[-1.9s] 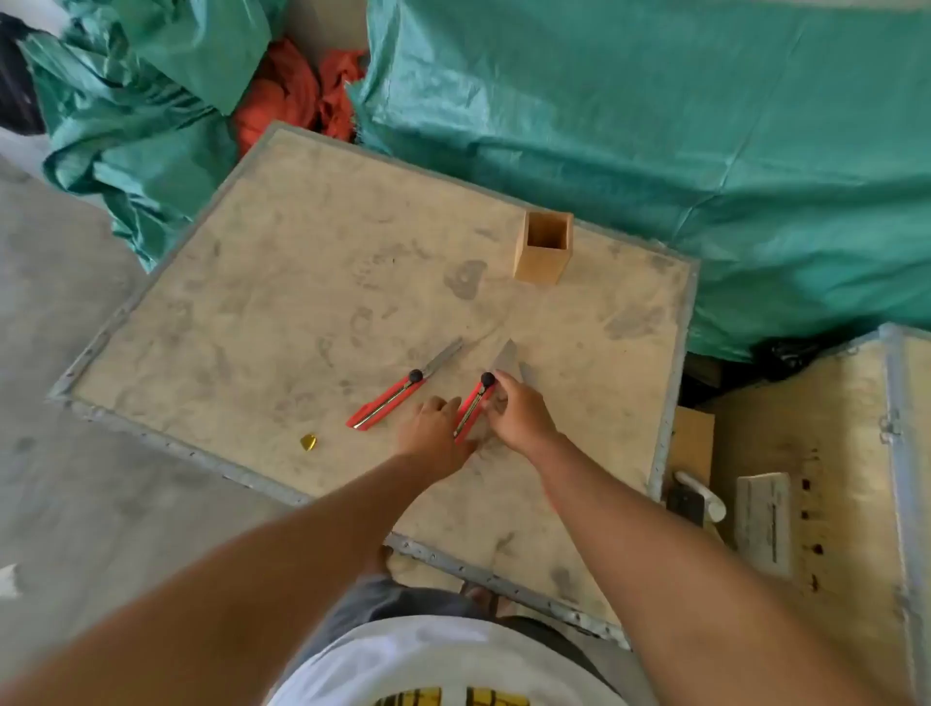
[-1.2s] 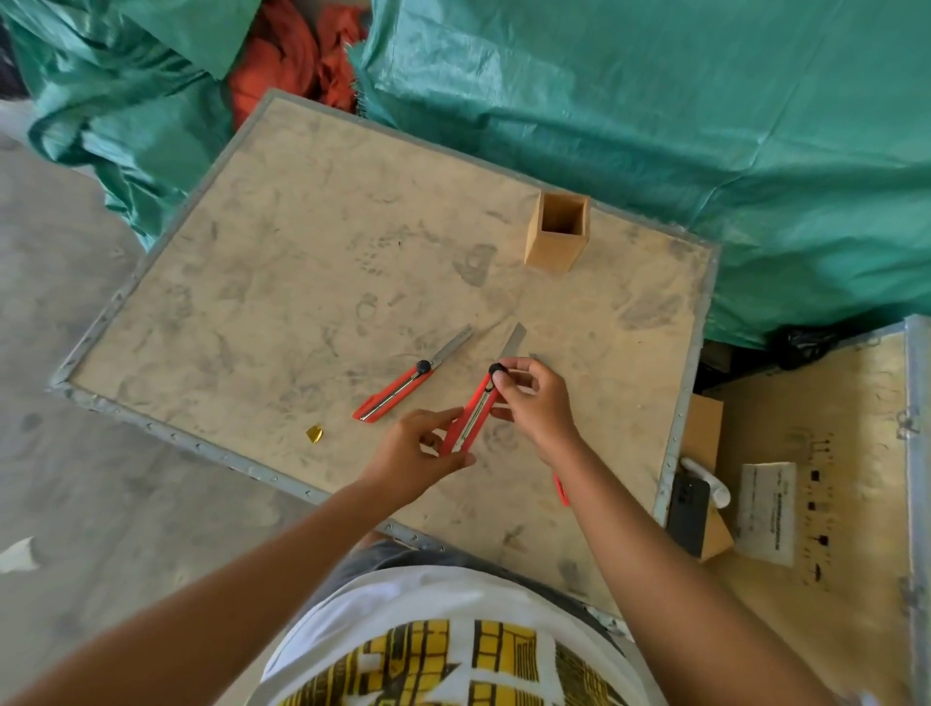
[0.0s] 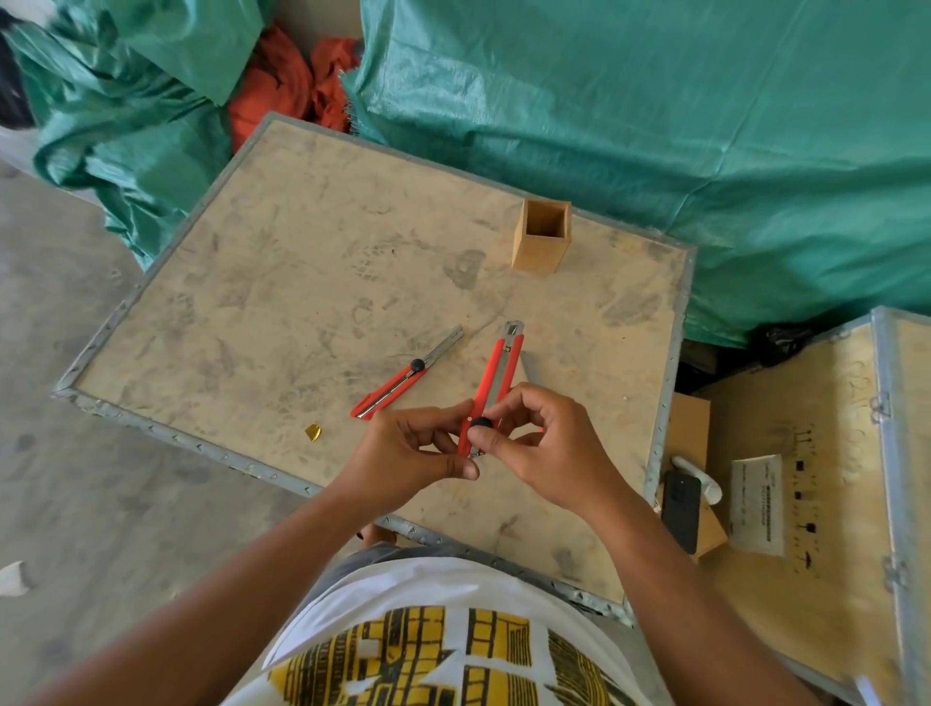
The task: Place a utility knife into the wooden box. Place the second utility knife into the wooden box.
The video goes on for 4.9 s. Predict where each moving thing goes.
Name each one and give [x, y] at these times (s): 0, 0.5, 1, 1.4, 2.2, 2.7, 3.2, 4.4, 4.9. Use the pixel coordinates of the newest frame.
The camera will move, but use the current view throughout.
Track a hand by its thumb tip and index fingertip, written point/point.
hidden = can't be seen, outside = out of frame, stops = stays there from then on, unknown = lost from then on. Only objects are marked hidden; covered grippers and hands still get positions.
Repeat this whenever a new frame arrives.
red utility knife: [493, 387] [520, 356] [584, 192] [577, 201] [562, 214] stops
red utility knife: [393, 387] [393, 387] [393, 387] [393, 387] [393, 387] [396, 387] [405, 378] [537, 344] [543, 342]
left hand: [474, 472]/[471, 403] [500, 433]/[500, 372] [537, 235]/[534, 205] [529, 230]/[528, 205] [448, 297]/[442, 286] [384, 414]/[383, 399] [394, 408]/[394, 377] [520, 421]/[517, 366] [523, 421]/[521, 365]
right hand: [475, 431]/[489, 420] [524, 366]/[523, 351] [581, 203]/[582, 182] [576, 210]/[574, 195] [489, 301]/[488, 287] [416, 376]/[419, 364] [428, 348]/[433, 338] [524, 380]/[524, 364] [527, 382]/[538, 370]

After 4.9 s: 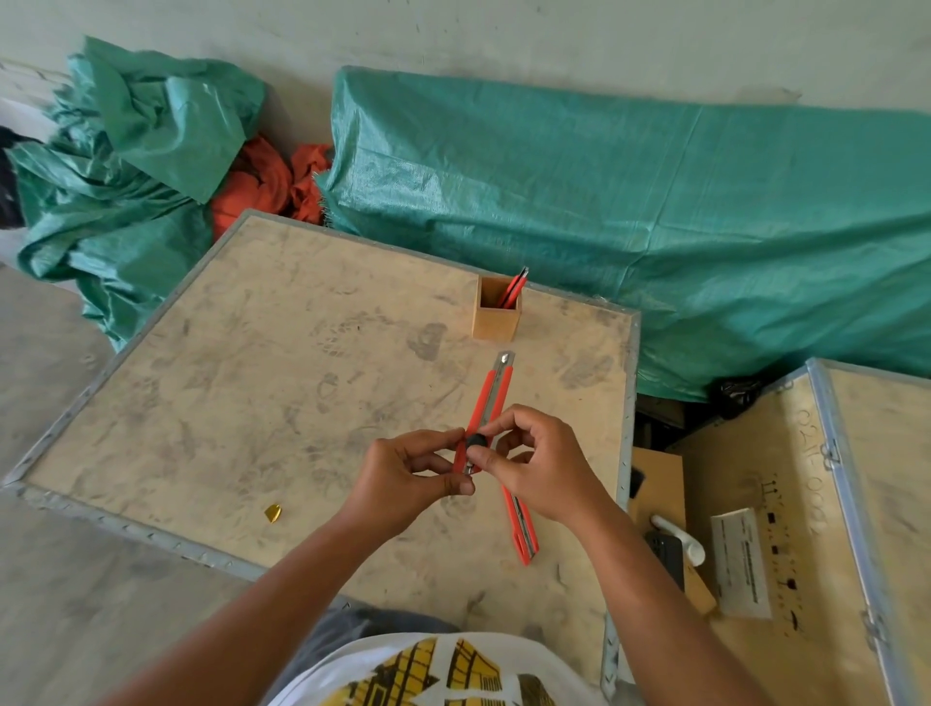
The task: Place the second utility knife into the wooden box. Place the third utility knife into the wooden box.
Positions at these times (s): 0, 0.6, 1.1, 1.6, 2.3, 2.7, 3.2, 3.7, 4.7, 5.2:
red utility knife: [487, 409] [514, 308] [524, 270] [490, 288] stops
red utility knife: [519, 520] [519, 520] [519, 520] [519, 520] [519, 520] [516, 504] [516, 500] [505, 488] [511, 422] [510, 411]
left hand: [470, 488]/[467, 433] [493, 366]/[496, 323] [490, 301]/[489, 271] [489, 307]/[480, 281] [502, 466]/[485, 443] [531, 547]/[516, 509] [517, 548]/[513, 492] [502, 543]/[502, 488] [489, 470]/[498, 445] [485, 459]/[493, 433]
right hand: [472, 450]/[482, 437] [512, 324]/[514, 300] [523, 281]/[523, 264] [523, 297]/[521, 277] [541, 445]/[534, 429] [512, 479]/[501, 467] [519, 472]/[515, 463] [524, 451]/[512, 432] [505, 459]/[499, 438] [500, 448]/[507, 439]

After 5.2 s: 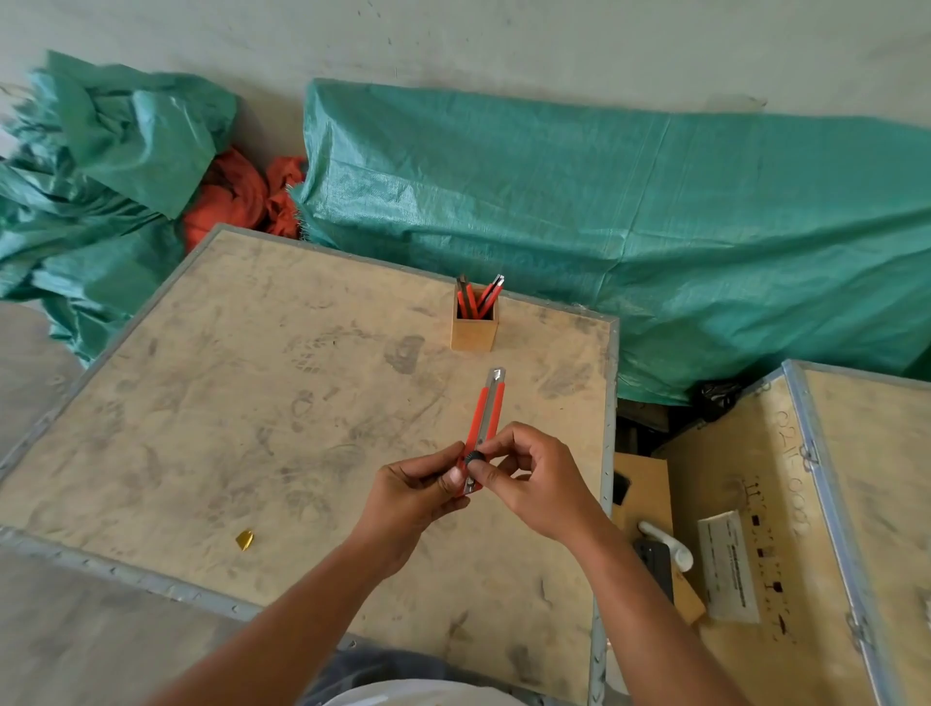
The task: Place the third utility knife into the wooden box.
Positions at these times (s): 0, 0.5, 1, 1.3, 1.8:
red utility knife: [484, 426] [496, 329] [508, 274] [496, 289] [502, 290]
left hand: [459, 478]/[467, 451] [470, 371]/[475, 349] [486, 296]/[468, 275] [481, 321]/[446, 289] [481, 320]/[464, 292]
right hand: [474, 466]/[481, 456] [502, 342]/[497, 319] [510, 284]/[503, 269] [497, 303]/[490, 289] [496, 319]/[491, 296]

